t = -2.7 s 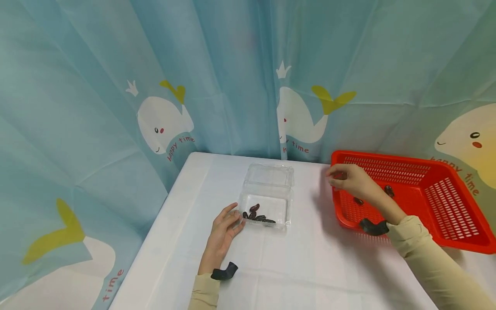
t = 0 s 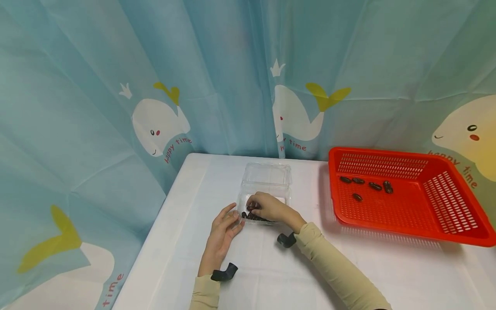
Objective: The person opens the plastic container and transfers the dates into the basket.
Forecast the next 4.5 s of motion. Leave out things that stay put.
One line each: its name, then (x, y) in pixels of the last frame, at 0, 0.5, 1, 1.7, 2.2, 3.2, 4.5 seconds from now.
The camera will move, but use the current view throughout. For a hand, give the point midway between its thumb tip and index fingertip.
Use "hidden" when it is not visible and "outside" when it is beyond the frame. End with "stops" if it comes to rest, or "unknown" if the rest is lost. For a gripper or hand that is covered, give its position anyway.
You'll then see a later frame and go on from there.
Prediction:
dark reddish-brown date: (253, 206) (253, 206) (253, 203) (261, 195) (282, 186) (343, 178) (372, 183)
right hand: (249, 210) (249, 210) (249, 209) (260, 198) (283, 189) (346, 177) (374, 179)

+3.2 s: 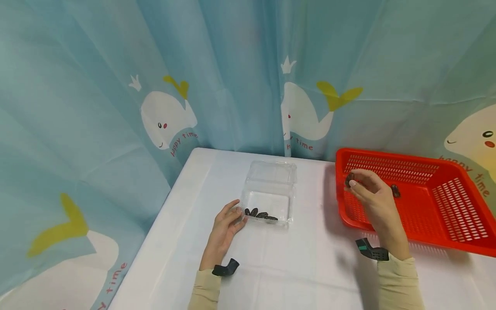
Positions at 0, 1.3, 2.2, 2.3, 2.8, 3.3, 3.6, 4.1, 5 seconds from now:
dark reddish-brown date: (350, 180) (379, 186) (372, 197) stops
right hand: (352, 179) (382, 182) (374, 193) (372, 194) (369, 197) (370, 191) (367, 185) (347, 178) (287, 194)

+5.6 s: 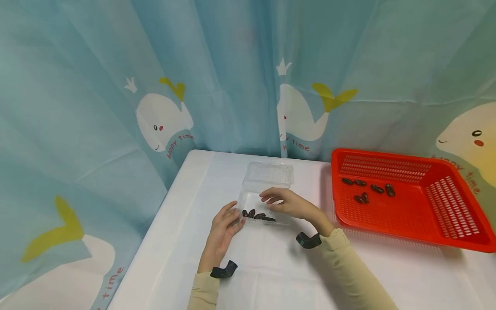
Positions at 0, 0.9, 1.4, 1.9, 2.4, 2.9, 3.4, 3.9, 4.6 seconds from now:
dark brown date: (252, 213) (252, 213) (253, 213) (253, 212) (253, 212) (252, 208) (258, 190) (274, 181) (313, 173)
right hand: (264, 203) (253, 214) (252, 217) (251, 217) (251, 215) (252, 207) (261, 188) (277, 177) (317, 167)

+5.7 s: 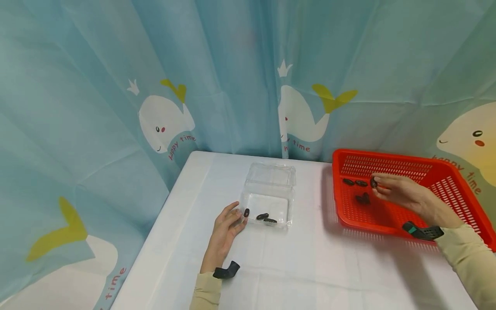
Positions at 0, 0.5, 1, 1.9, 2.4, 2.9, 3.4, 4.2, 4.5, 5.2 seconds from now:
dark brown date: (374, 182) (375, 186) (373, 195) stops
right hand: (377, 179) (378, 183) (375, 192) (375, 198) (376, 191) (358, 179) (336, 175) (298, 188) (290, 192) (272, 205)

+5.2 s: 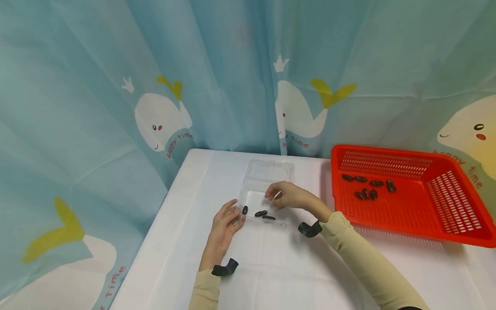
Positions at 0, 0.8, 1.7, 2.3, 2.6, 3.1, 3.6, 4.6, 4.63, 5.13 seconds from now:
dark brown date: (260, 214) (260, 214) (260, 213) (260, 208) (263, 196) (279, 184) (303, 175) (360, 169) (361, 170) (375, 178)
right hand: (270, 202) (262, 215) (260, 216) (261, 211) (262, 201) (279, 185) (303, 175) (363, 167) (364, 168) (378, 178)

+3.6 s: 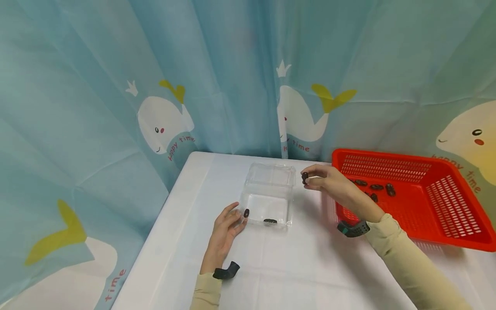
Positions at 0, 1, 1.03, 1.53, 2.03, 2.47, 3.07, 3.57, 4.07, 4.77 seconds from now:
dark brown date: (305, 178) (361, 172) (361, 173) (375, 181) (383, 191) (385, 197) stops
right hand: (305, 178) (364, 170) (365, 172) (378, 182) (384, 192) (386, 199) (386, 201) (387, 202) (388, 198) (373, 197)

